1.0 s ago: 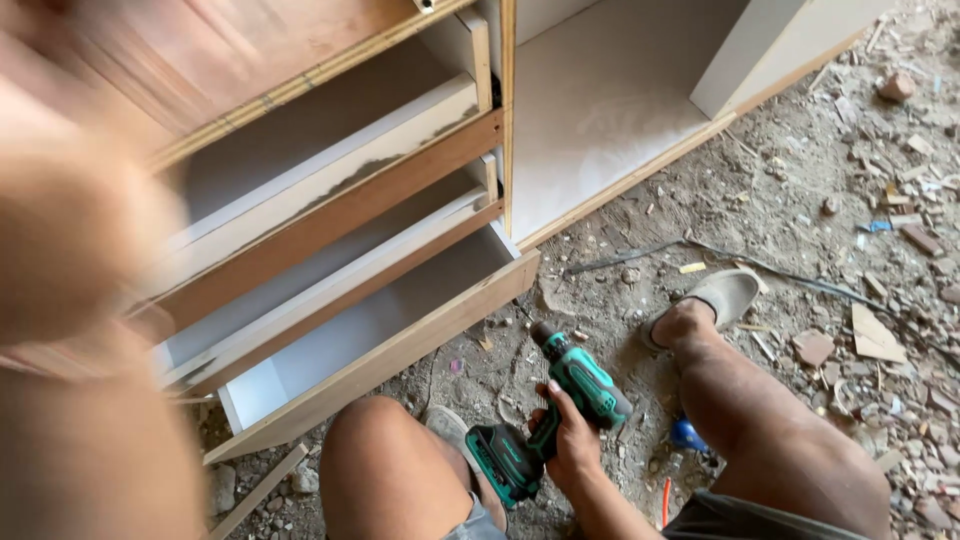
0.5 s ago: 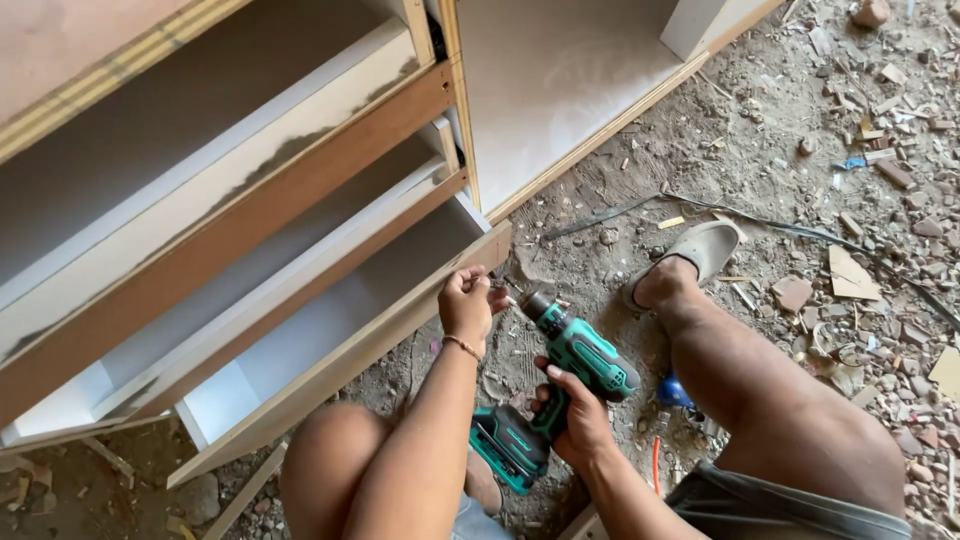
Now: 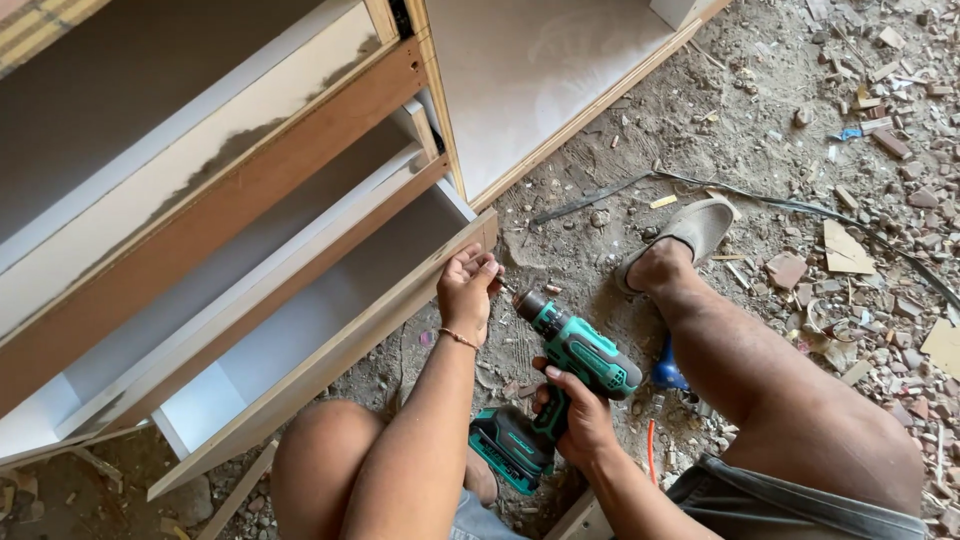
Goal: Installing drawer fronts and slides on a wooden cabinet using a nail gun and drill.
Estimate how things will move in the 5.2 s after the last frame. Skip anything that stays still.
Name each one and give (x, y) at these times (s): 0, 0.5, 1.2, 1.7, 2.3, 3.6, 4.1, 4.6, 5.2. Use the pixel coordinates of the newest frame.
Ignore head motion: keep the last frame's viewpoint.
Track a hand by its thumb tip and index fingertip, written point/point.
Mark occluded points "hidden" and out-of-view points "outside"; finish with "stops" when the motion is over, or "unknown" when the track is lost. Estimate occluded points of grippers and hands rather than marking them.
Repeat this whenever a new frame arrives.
teal cordless drill: (569, 378) (568, 382) (563, 378) (560, 379) (565, 401) (575, 407) stops
small screw: (494, 274) (495, 276) (490, 264) (502, 268) (517, 299) (525, 294) stops
white drawer with wooden front panel: (324, 339) (324, 339) (324, 339) (324, 339) (347, 342) stops
left hand: (492, 262)/(481, 249) (485, 265)/(477, 248) (503, 270)/(502, 265) (434, 214)/(439, 217) (471, 286)/(470, 280) (472, 286)/(470, 278) (475, 285)/(471, 277) (474, 292)/(472, 285) (482, 293)/(474, 287)
right hand: (551, 370)/(543, 362) (550, 373)/(538, 366) (552, 365)/(538, 363) (554, 367)/(539, 365) (558, 389)/(542, 387) (565, 392)/(549, 390) (565, 393)/(550, 391) (563, 396)/(552, 399) (564, 394)/(553, 399)

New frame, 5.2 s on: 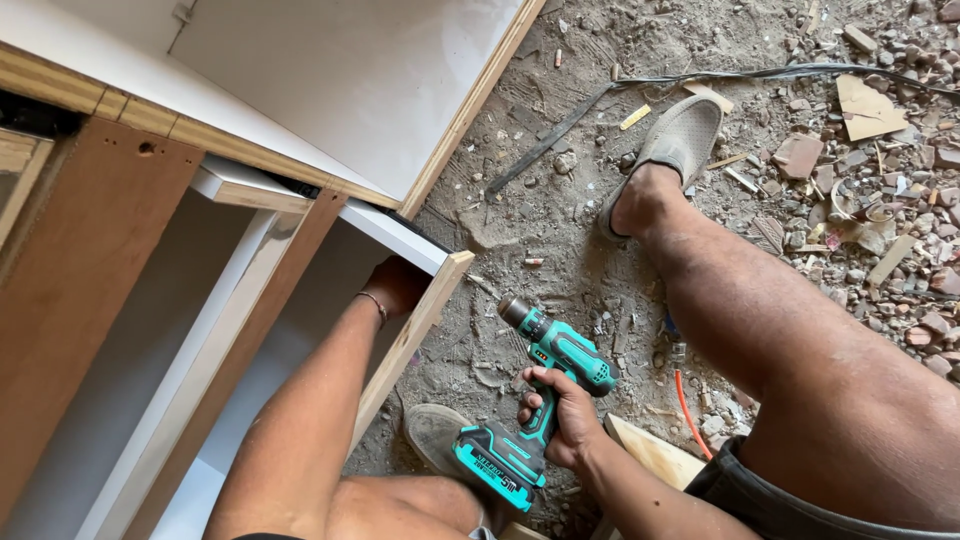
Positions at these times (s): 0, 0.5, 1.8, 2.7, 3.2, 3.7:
left hand: (435, 280)/(428, 274) (433, 282)/(429, 275) (436, 281)/(436, 274) (433, 293)/(440, 280) (446, 295)/(442, 285) (444, 295)/(447, 287)

